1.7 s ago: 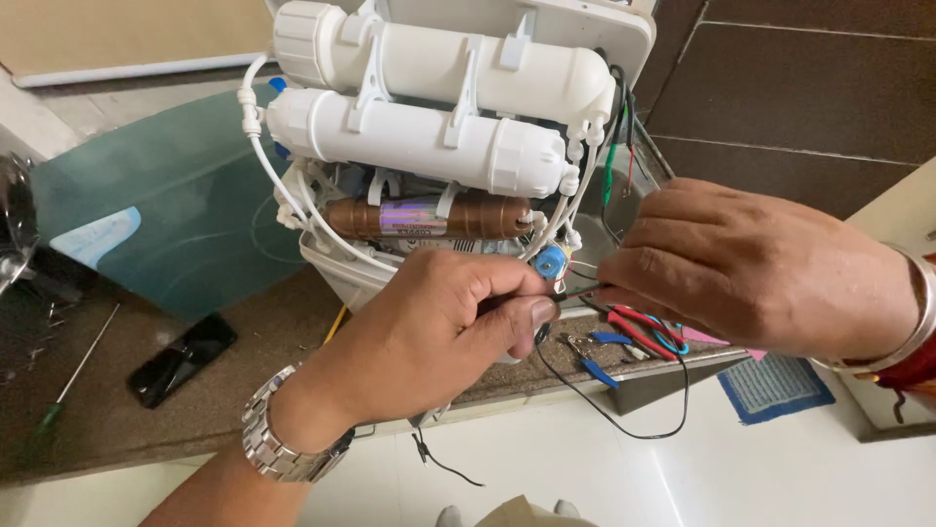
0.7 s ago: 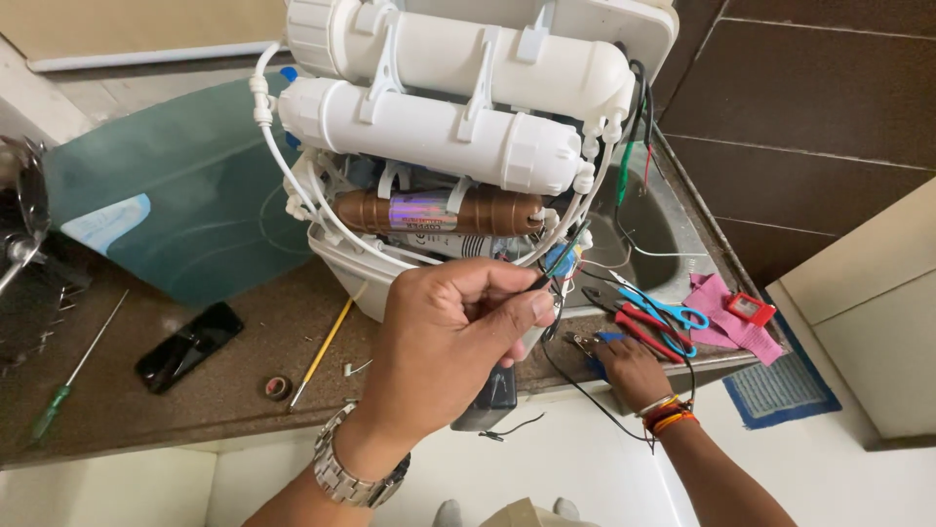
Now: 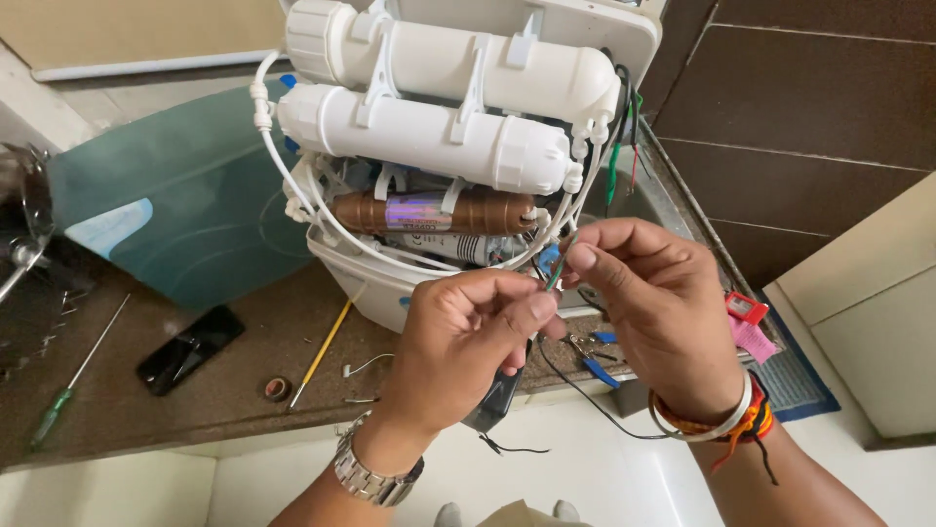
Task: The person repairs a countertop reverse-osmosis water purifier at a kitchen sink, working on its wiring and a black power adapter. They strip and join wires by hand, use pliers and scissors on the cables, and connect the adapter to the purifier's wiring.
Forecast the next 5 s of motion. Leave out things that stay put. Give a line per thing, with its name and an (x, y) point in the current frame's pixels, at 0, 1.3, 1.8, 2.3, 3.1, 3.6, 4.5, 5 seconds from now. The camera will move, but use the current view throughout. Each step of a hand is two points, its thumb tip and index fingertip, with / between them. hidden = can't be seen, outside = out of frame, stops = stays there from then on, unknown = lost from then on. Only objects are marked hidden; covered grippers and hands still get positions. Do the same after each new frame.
black power adapter with cord: (494, 398) (506, 381) (516, 409) (510, 410) (511, 427) (519, 375) (529, 334) (539, 326)
blue-handled wire stripper pliers: (591, 354) (591, 354) (591, 354) (591, 354) (591, 354) (591, 354) (636, 369) (746, 260)
left hand: (543, 301)/(558, 301) (515, 285)/(527, 277) (523, 285)/(539, 283) (533, 302)/(546, 303) (541, 350)/(564, 355) (533, 292)/(524, 286) (534, 262)/(523, 234) (555, 256)/(544, 222)
right hand: (590, 255)/(574, 249) (561, 304)/(567, 284) (519, 362)/(537, 364) (576, 289)/(568, 299) (660, 246)/(653, 253) (619, 350)/(635, 333) (625, 434)/(610, 383) (720, 328)/(585, 303)

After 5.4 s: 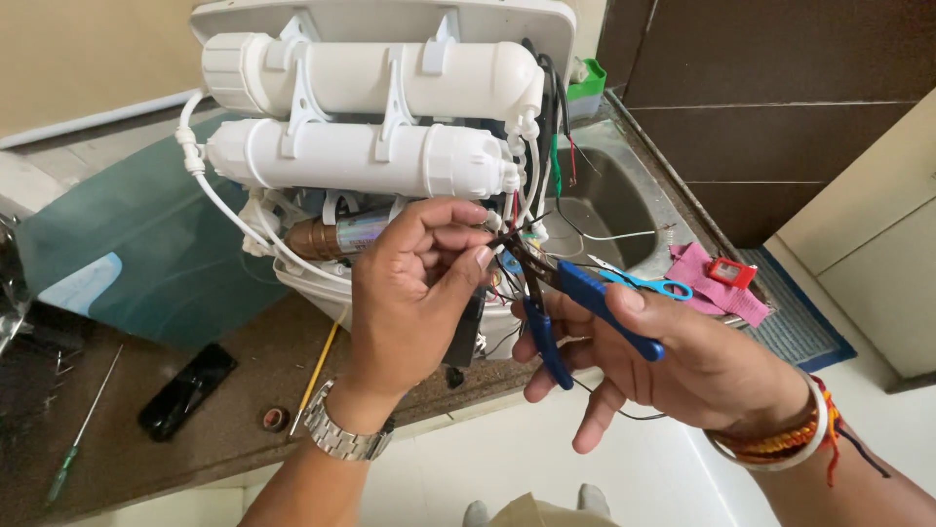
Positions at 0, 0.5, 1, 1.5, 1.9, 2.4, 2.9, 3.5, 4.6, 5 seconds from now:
black power adapter with cord: (465, 329) (453, 335) (447, 337) (464, 341) (477, 333) (488, 345) (474, 348) (476, 351) (479, 347) (488, 348)
blue-handled wire stripper pliers: (559, 297) (514, 319) (497, 327) (513, 311) (590, 377) (564, 304) (496, 313) (495, 313) (485, 306) (486, 306)
left hand: (484, 252)/(479, 213) (473, 250)/(470, 221) (472, 253)/(461, 240) (471, 257)/(481, 238) (486, 250)/(501, 240) (494, 249)/(505, 248) (477, 245)/(488, 241) (481, 248)/(491, 245) (485, 246)/(493, 248) (494, 246)/(502, 257)
right hand: (623, 287)/(516, 300) (608, 293)/(502, 328) (590, 332)/(547, 340) (620, 385)/(544, 320) (599, 422)/(613, 348) (563, 375)/(572, 262) (526, 359)/(546, 244) (533, 355)/(547, 252) (528, 356)/(545, 270) (520, 354)/(538, 275)

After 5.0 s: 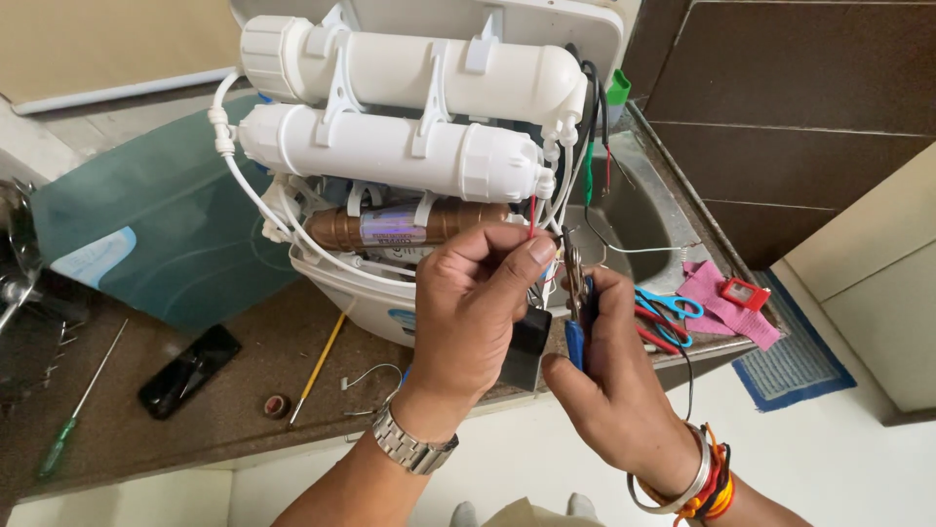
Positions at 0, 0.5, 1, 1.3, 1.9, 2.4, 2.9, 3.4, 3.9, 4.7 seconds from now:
black power adapter with cord: (526, 348) (530, 352) (528, 357) (498, 356) (510, 365) (520, 372) (525, 377) (504, 383) (481, 395) (497, 388)
blue-handled wire stripper pliers: (576, 305) (579, 305) (610, 304) (668, 279) (600, 318) (696, 288) (662, 272) (751, 268) (618, 349) (659, 363)
left hand: (541, 245)/(545, 257) (541, 252)/(548, 257) (532, 252)/(539, 254) (516, 251)/(524, 256) (555, 272)/(558, 260) (557, 275)/(558, 276) (564, 287)/(563, 299) (516, 276)/(528, 280) (516, 293)/(519, 301) (541, 305)/(552, 310)
right hand: (551, 357)/(573, 277) (550, 361)/(574, 280) (580, 352)/(591, 285) (626, 325)/(644, 256) (580, 374)/(626, 256) (643, 333)/(657, 265) (594, 295)/(624, 247) (678, 276)/(717, 236) (605, 363)/(620, 333) (632, 397)/(639, 325)

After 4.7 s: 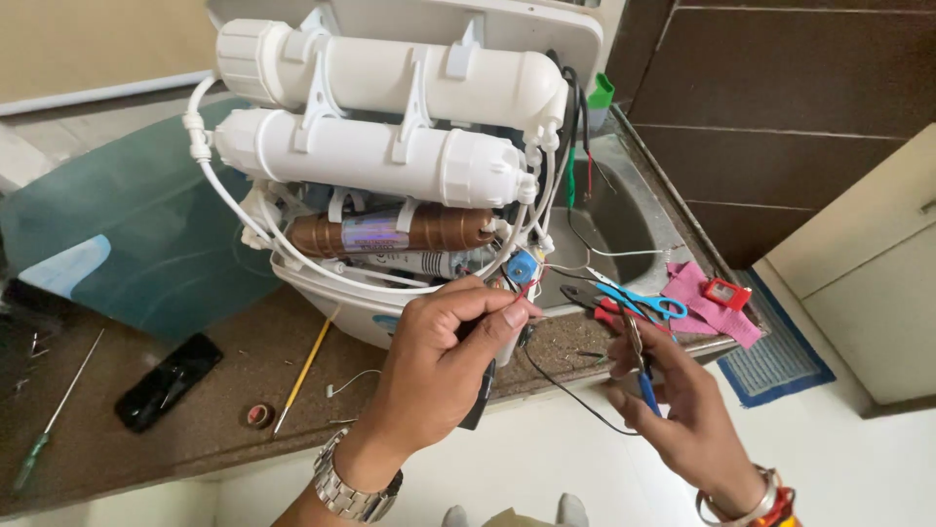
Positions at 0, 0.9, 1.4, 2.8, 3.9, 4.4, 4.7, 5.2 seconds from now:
black power adapter with cord: (478, 395) (493, 391) (489, 388) (501, 399) (587, 404) (612, 370) (597, 382) (608, 304)
blue-handled wire stripper pliers: (641, 366) (594, 343) (582, 345) (569, 345) (585, 337) stops
black purifier cable with red lead: (588, 146) (588, 146) (588, 146) (588, 146) (588, 146) (588, 146) (588, 146) (618, 101)
left hand: (522, 310)/(534, 315) (541, 309)/(545, 316) (535, 308)/(536, 317) (502, 309)/(495, 315) (616, 339)/(604, 330) (605, 301)/(594, 289) (620, 298)/(609, 289) (583, 249)/(570, 235)
right hand: (615, 399)/(622, 327) (580, 401)/(570, 290) (586, 395)/(580, 307) (551, 365)/(579, 321) (599, 374)/(573, 352) (577, 367)/(589, 320) (562, 377)/(576, 329) (676, 112)/(626, 102)

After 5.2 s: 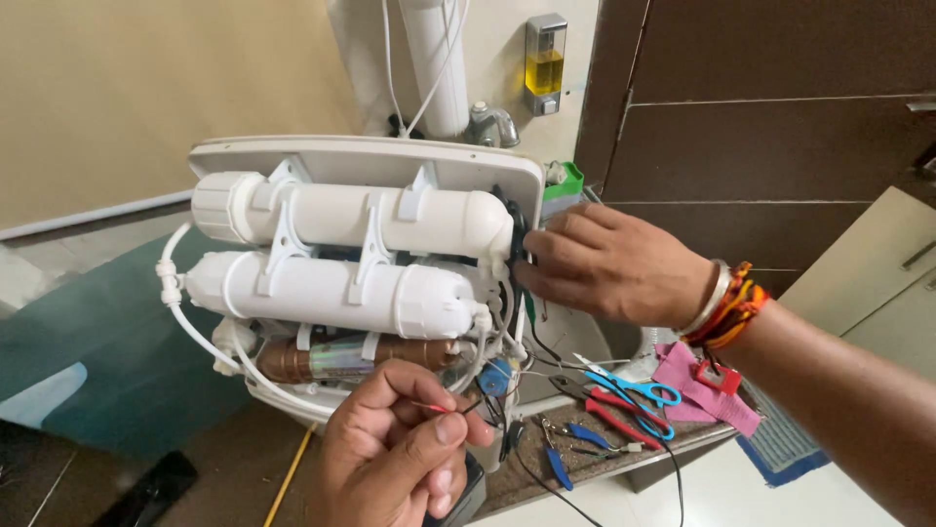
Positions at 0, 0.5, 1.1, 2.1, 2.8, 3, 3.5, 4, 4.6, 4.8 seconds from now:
black power adapter with cord: (465, 490) (395, 452) (397, 428) (439, 396) (431, 397) (434, 406) (429, 407) (437, 404) (418, 412) (407, 413)
black purifier cable with red lead: (521, 252) (511, 194) (481, 219) (468, 225) (463, 232) (458, 255) (461, 232) (455, 221) (459, 244) (462, 250)
left hand: (446, 425)/(439, 406) (372, 344)/(379, 324) (397, 246)/(407, 240) (438, 220)/(450, 225) (434, 219)/(447, 226) (434, 233)/(447, 242) (448, 228)/(464, 243) (442, 224)/(447, 244) (449, 238)/(452, 259) (449, 253)/(455, 269)
right hand: (569, 269)/(514, 262) (513, 189)/(508, 186) (483, 218)/(488, 212) (474, 242)/(481, 231) (461, 239)/(473, 236) (456, 276)/(463, 266) (487, 271)/(479, 263) (493, 345)/(464, 328) (518, 271)/(516, 246) (511, 267)/(466, 234)

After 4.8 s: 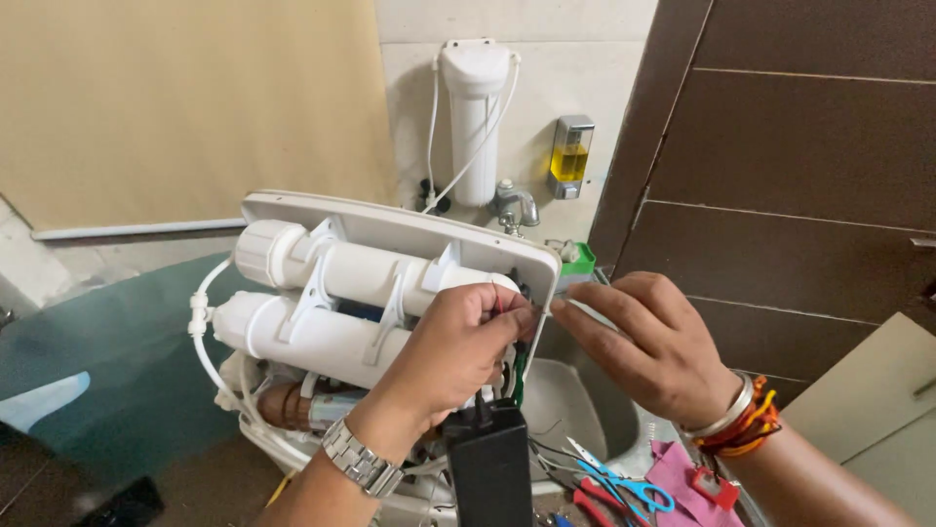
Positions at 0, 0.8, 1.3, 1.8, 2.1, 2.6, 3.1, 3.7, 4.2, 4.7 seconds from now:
black purifier cable with red lead: (538, 310) (544, 316) (550, 321) (552, 322) (547, 327) (552, 329) (553, 331) (553, 326) (551, 321) (553, 332)
left hand: (531, 313)/(534, 328) (544, 321)/(545, 331) (549, 322)/(548, 337) (548, 324)/(548, 335) (545, 326)/(544, 335) (546, 327)/(544, 337) (547, 333)/(541, 339) (548, 323)/(546, 333) (538, 311)/(540, 318) (537, 323)/(537, 341)
right hand: (590, 329)/(562, 298) (578, 334)/(548, 310) (565, 323)/(562, 295) (590, 301)/(599, 327) (565, 346)/(557, 323) (568, 332)/(573, 310) (574, 332)/(573, 344) (530, 376)/(540, 369) (580, 330)/(572, 326) (586, 327)/(589, 319)

